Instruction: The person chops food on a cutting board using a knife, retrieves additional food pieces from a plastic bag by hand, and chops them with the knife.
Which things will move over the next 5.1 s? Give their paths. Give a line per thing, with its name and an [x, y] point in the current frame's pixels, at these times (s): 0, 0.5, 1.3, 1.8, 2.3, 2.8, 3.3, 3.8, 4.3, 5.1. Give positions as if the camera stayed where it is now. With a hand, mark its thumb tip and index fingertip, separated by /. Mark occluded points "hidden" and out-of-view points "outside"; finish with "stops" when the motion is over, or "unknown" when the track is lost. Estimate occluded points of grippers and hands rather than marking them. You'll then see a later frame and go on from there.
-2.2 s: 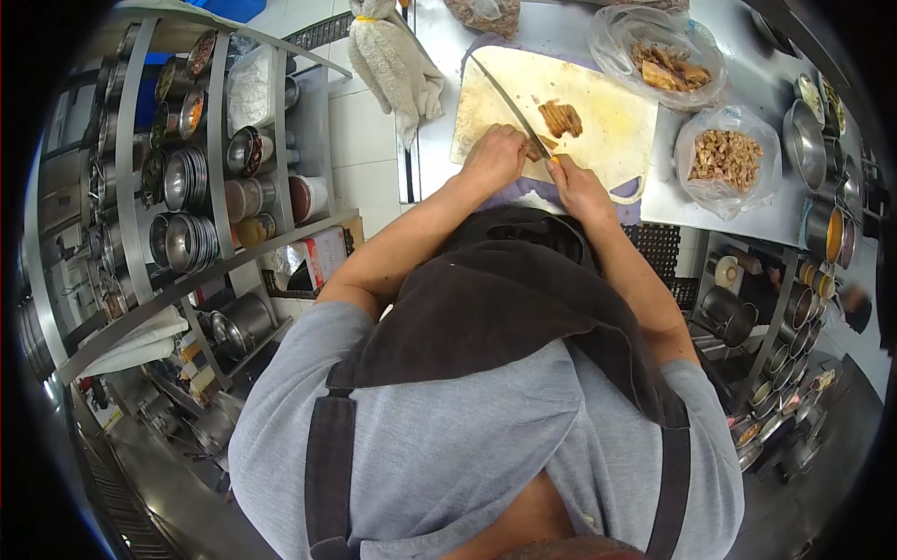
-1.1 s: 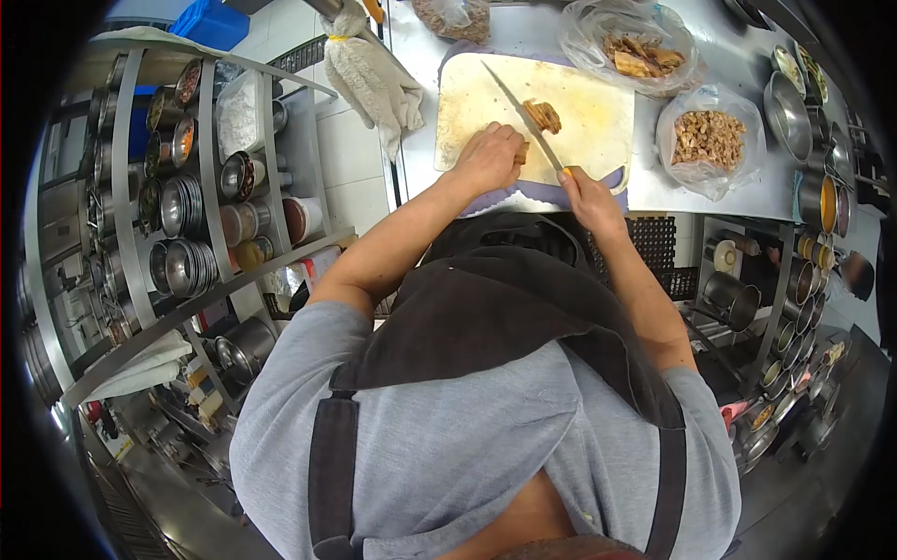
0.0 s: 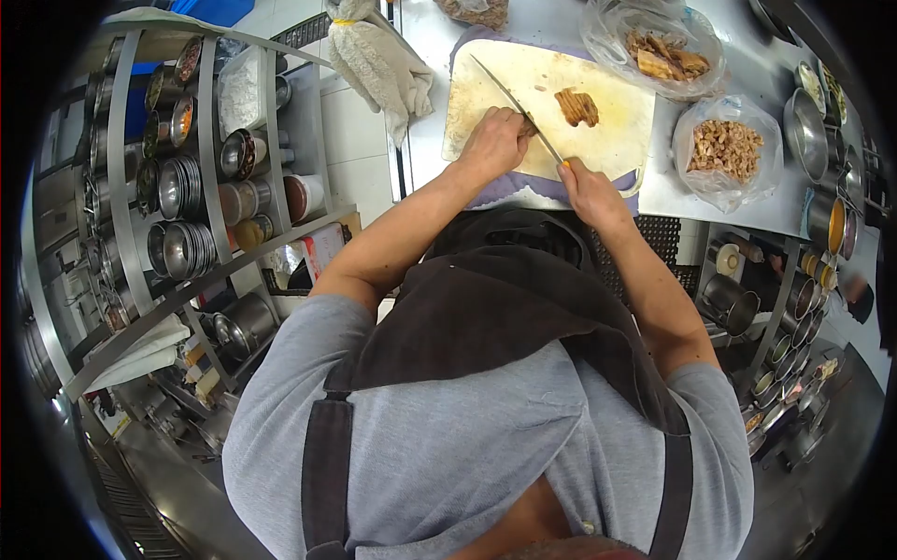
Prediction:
long knife with orange handle: [530, 122] [529, 109] [520, 102] [517, 121] [515, 121] [552, 119] [622, 154] [604, 151] [586, 164] [578, 127]
second batch of sliced brown meat strips: [577, 108] [577, 108] [577, 108] [577, 108] [577, 108] [577, 108] [600, 121] [569, 111] [566, 108] [561, 112]
left hand: [524, 135]/[521, 122] [525, 135]/[520, 121] [520, 143]/[518, 123] [518, 135]/[518, 132] [513, 136]/[511, 130] [514, 132]/[517, 126] [577, 113]/[590, 114] [562, 107]/[559, 93] [567, 112]/[557, 106] [561, 115]/[552, 107]
right hand: [561, 164]/[567, 166] [558, 146]/[564, 150] [548, 140]/[555, 142] [540, 150]/[549, 153] [546, 151]/[553, 154] [580, 163]/[581, 161] [631, 206]/[625, 213] [616, 202]/[614, 206] [607, 215]/[608, 215] [598, 178]/[601, 175]

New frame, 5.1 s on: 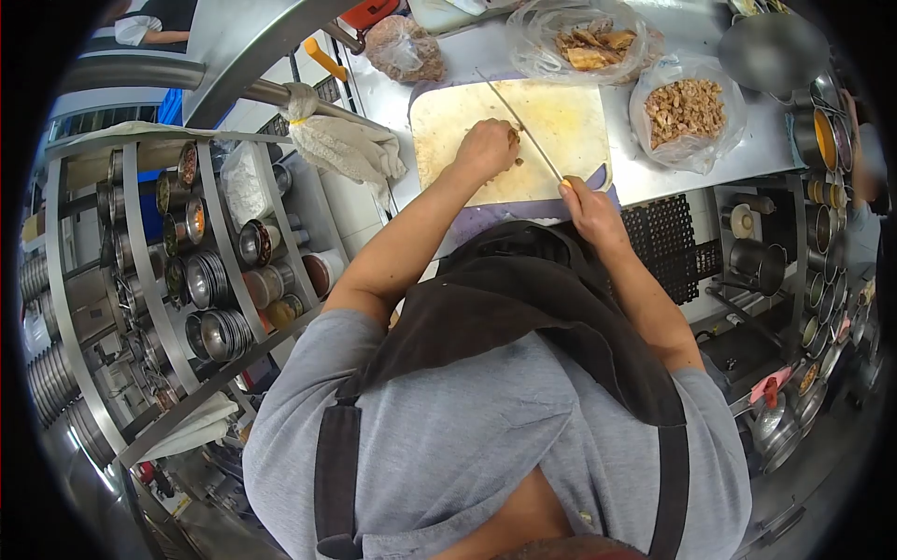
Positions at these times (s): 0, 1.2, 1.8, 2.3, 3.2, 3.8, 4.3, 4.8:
left hand: [515, 140]/[506, 135] [468, 149]/[465, 145] [446, 189]/[442, 186] [390, 301]/[387, 301] [344, 353]/[346, 350] [318, 281]/[319, 281] [310, 267]/[306, 265] [294, 129]/[294, 129]
right hand: [563, 186]/[568, 182] [560, 185]/[559, 171] [612, 280]/[613, 272] [599, 363]/[601, 363] [364, 341]/[369, 331] [116, 516]/[114, 523] [167, 210]/[176, 197] [289, 102]/[306, 98]

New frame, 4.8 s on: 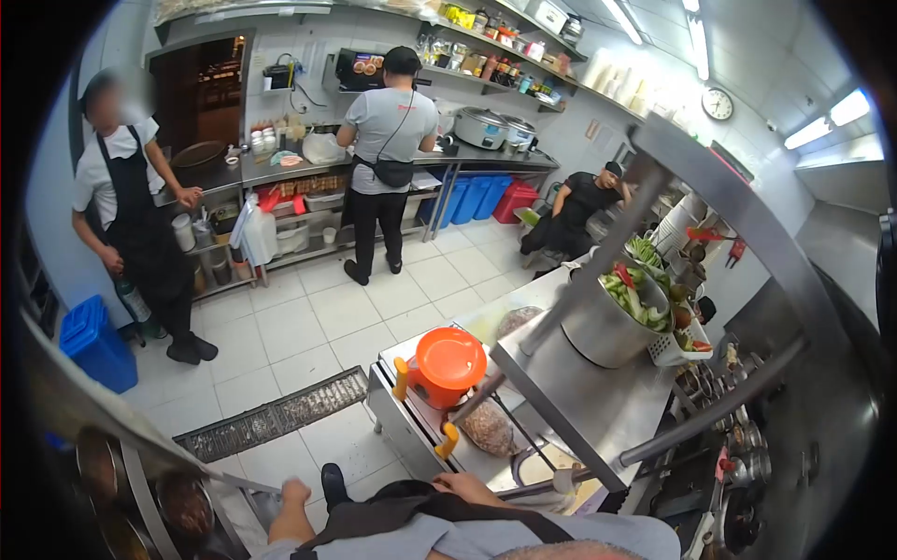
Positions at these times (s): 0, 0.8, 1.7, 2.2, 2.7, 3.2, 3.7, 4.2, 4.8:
cream plastic cutting board: [549, 472] [549, 472] [549, 472] [549, 472] [549, 472] [561, 472] [562, 476] [574, 476] [571, 474]
purple cloth: [588, 506] [588, 506] [588, 506] [588, 506] [588, 506] [594, 502] [601, 501] [601, 498] [607, 495]
left hand: [304, 486]/[299, 484] [251, 420]/[253, 420] [330, 458]/[333, 451] [461, 546]/[449, 541] [568, 538]/[566, 528] [540, 519]/[532, 507] [548, 528]/[542, 522] [564, 512]/[555, 507] [560, 507]/[551, 504]
right hand: [432, 480]/[433, 475] [378, 450]/[381, 440] [413, 490]/[430, 500] outside [578, 558]/outside [574, 532]/[575, 528] [579, 541]/[578, 538] [622, 463]/[622, 461] [625, 451]/[623, 450]

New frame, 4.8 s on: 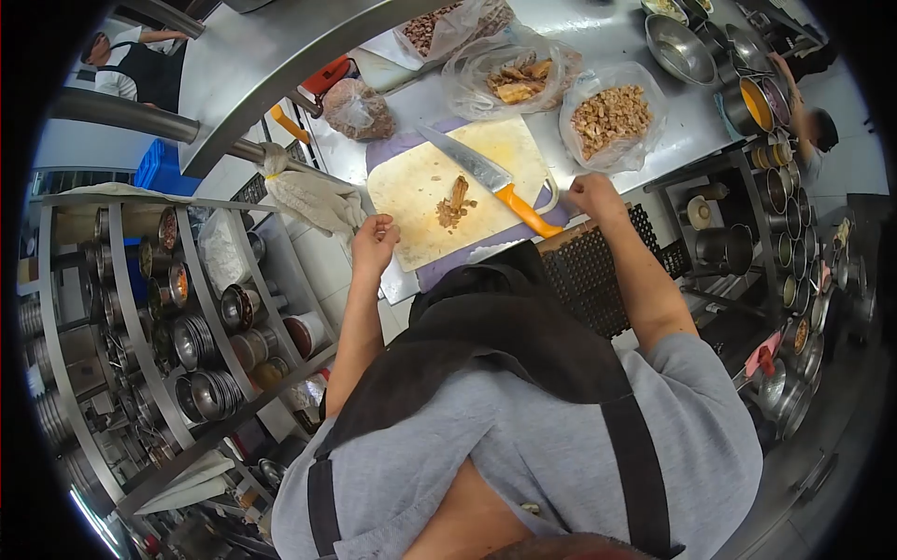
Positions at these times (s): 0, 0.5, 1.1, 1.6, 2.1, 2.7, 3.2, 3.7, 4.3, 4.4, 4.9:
long knife with orange handle: [491, 178] [491, 178] [492, 174] [501, 184] [473, 226] [494, 198] [494, 198] [492, 199] [477, 192] [471, 188] [451, 170]
first batch of chopped brown meat: [450, 213] [450, 213] [450, 213] [450, 213] [452, 206] [479, 178] stops
second batch of sliced brown meat strips: [458, 190] [458, 190] [466, 193] [425, 178] [400, 181] [433, 195] [459, 192] stops
left hand: [396, 226]/[391, 218] [408, 207]/[403, 200] [467, 198]/[462, 193] [425, 182]/[420, 171] [401, 188]/[392, 178] [426, 191]/[422, 178] [455, 196]/[453, 184] [459, 195]/[456, 189] stops
right hand: [570, 191]/[574, 191] [582, 168]/[585, 159] [521, 212]/[517, 178] [524, 216]/[527, 199] [507, 245]/[503, 230] [521, 232]/[527, 217] [522, 233]/[524, 214] [519, 235]/[521, 215] [511, 215]/[516, 216] [505, 210]/[509, 211] [472, 188]/[480, 187]

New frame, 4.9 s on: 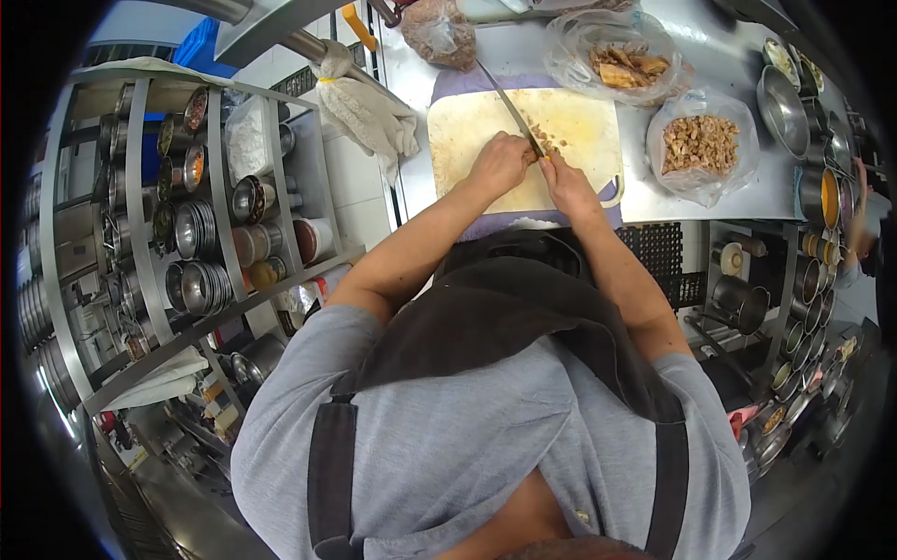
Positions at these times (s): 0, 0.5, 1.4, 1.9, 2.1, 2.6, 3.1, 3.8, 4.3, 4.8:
long knife with orange handle: [524, 129] [543, 163] [529, 155] [518, 137] [528, 146] [512, 147] [513, 152] [503, 144] [488, 128] [507, 153]
second batch of sliced brown meat strips: [527, 154] [524, 157] [523, 156] [519, 157] [513, 157] [514, 158] [507, 159] stops
left hand: [529, 154]/[527, 151] [522, 157]/[519, 150] [514, 159]/[514, 151] [517, 156]/[516, 147] [510, 162]/[510, 151] [507, 157]/[508, 152] [502, 158]/[501, 152] [496, 152]/[497, 149] [497, 154]/[499, 151] [491, 154]/[491, 152]
right hand: [543, 156]/[549, 158] [575, 204]/[579, 206] [560, 189]/[566, 189] [541, 169]/[548, 174] [556, 180]/[562, 183] [535, 171]/[541, 175] [544, 180]/[553, 185] [526, 168]/[536, 171] [514, 151]/[524, 153] [539, 184]/[547, 187]

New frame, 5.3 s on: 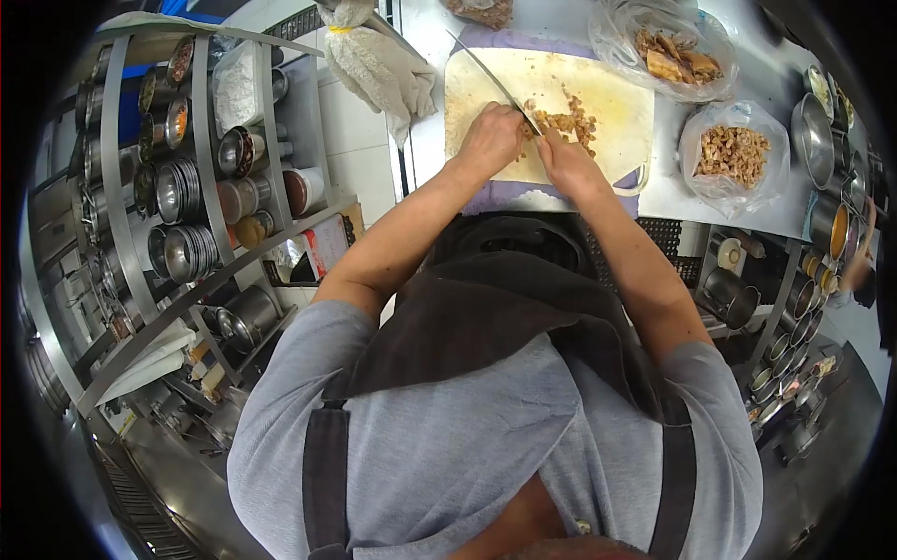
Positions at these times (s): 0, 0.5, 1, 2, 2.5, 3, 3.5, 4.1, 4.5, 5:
long knife with orange handle: [512, 101] [537, 119] [528, 126] [537, 120] [523, 119] [571, 134] [596, 152] [599, 201] [536, 188] [563, 187]
first batch of chopped brown meat: [570, 123] [570, 123] [570, 123] [570, 123] [570, 123] [578, 118] [561, 118] [545, 132] [543, 136] [578, 108]
left hand: [518, 125]/[519, 126] [507, 123]/[511, 119] [512, 126]/[512, 123] [518, 135]/[517, 124] [525, 135]/[521, 122] [527, 130]/[524, 118] [523, 104]/[524, 88] [554, 122]/[555, 105] [558, 132]/[558, 110] [595, 111]/[599, 97]
right hand: [538, 137]/[546, 139] [562, 152]/[569, 158] [559, 162]/[566, 165] [562, 154]/[568, 157] [549, 151]/[559, 153] [600, 181]/[602, 183] [597, 209]/[611, 197] [585, 247]/[603, 228] [517, 223]/[543, 198] [540, 223]/[570, 202]

